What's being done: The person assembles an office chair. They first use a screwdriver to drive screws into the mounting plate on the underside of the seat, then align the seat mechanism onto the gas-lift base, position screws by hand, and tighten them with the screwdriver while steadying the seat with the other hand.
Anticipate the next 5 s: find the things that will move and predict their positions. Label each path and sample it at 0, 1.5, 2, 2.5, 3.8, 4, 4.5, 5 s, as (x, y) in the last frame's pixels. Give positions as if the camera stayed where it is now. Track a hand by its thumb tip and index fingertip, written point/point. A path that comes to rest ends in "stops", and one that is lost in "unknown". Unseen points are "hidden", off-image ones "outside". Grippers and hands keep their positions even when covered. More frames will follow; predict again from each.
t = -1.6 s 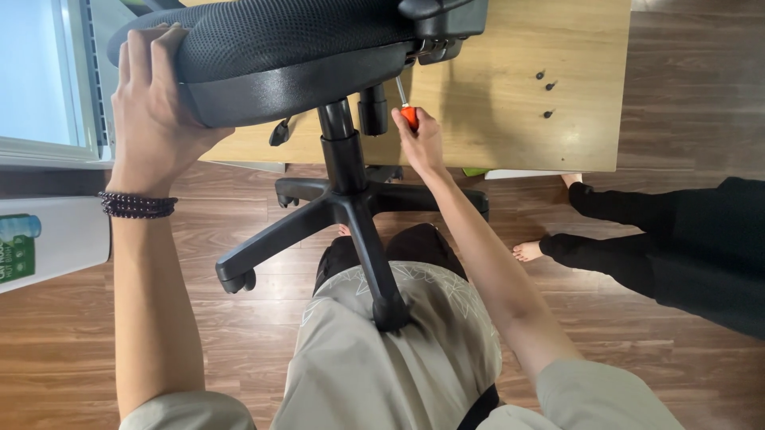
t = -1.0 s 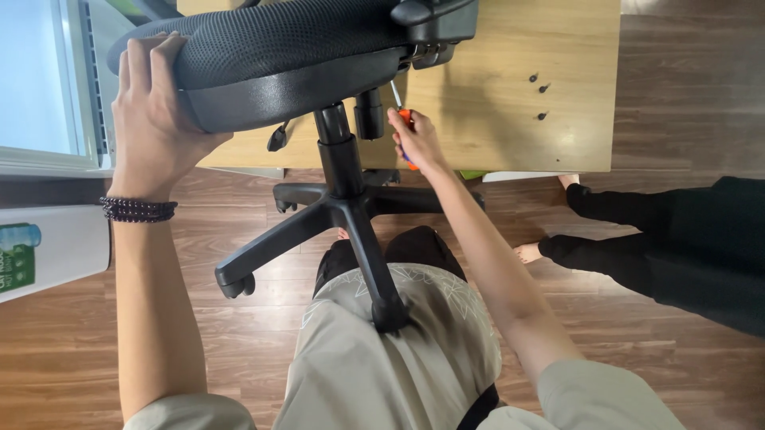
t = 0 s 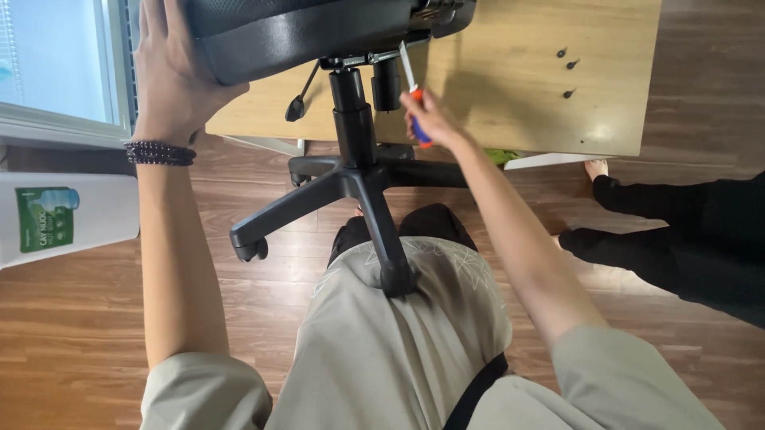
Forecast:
black office chair: (338, 50) (313, 47) (287, 68) hidden (268, 52) (268, 51) (270, 54) (280, 52)
orange and blue screwdriver: (416, 97) (487, 113) (356, 100) (351, 85) (342, 80) (343, 81) (338, 81) (343, 75)
left hand: (238, 84)/outside (238, 72)/(170, 3) (259, 79)/(195, 8) unknown
right hand: (402, 95)/(405, 107) (465, 103)/(462, 102) (334, 74)/(329, 79) (336, 50)/(328, 58) (319, 57)/(315, 56) (324, 53)/(319, 57) (327, 50)/(321, 54) (333, 38)/(322, 49)

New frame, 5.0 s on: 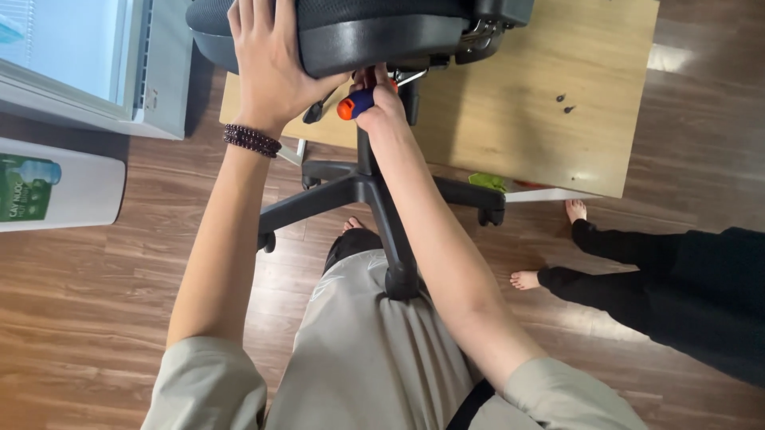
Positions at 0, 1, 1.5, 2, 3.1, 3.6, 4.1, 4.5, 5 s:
right hand: (380, 55)/(370, 63) (374, 58)/(372, 53) (372, 61)/(369, 62) (377, 68)/(369, 65) (375, 68)/(367, 67) (374, 66)/(367, 71) (375, 70)/(366, 73) stops

